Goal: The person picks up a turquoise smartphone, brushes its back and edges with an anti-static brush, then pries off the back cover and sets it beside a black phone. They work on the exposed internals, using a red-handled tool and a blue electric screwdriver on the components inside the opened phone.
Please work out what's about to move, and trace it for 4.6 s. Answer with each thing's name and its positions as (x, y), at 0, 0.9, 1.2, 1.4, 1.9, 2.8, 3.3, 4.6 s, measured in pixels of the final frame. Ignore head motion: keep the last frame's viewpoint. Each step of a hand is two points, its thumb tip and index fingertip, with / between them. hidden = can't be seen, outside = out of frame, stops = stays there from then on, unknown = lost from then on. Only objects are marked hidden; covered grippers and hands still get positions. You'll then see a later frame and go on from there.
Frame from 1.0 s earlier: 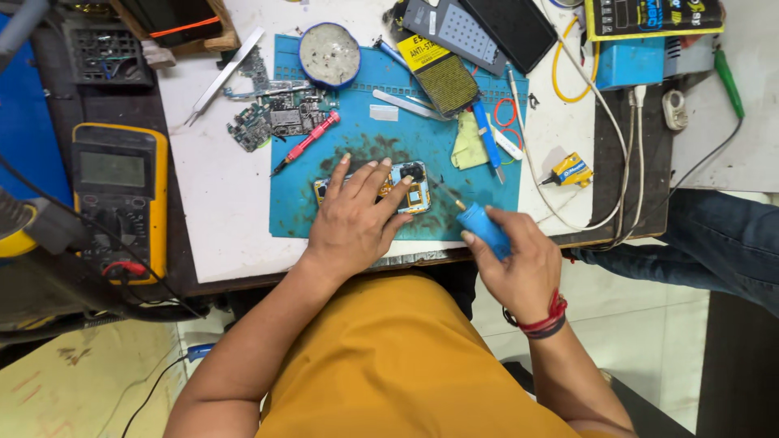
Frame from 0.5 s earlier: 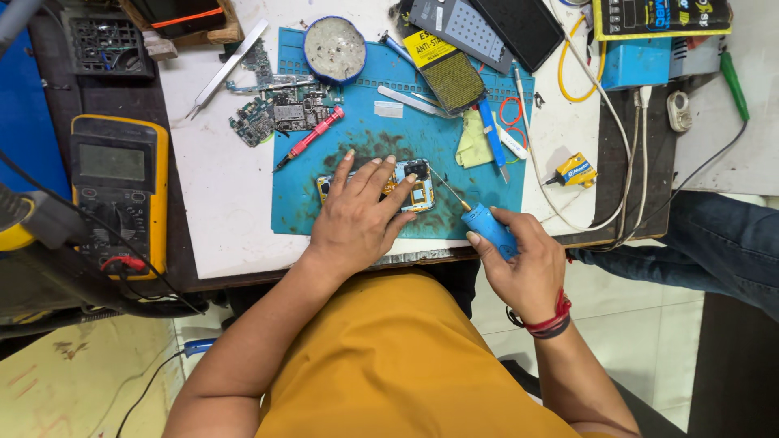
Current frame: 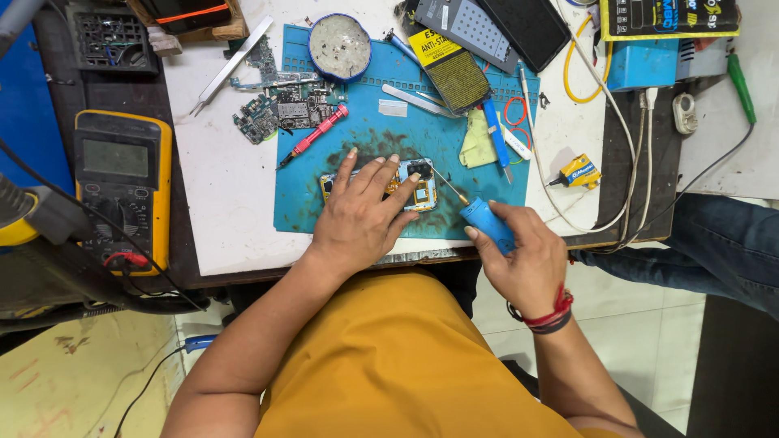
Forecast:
blue electric screwdriver: (486, 223) (480, 220) (477, 222) (476, 224) (472, 227) (486, 237) (488, 246) (480, 251)
right hand: (471, 229)/(492, 207) (469, 230)/(487, 206) (464, 231)/(482, 208) (465, 234)/(480, 208) (461, 237)/(475, 209) (474, 245)/(498, 222) (474, 251)/(498, 231) (466, 256)/(488, 237)

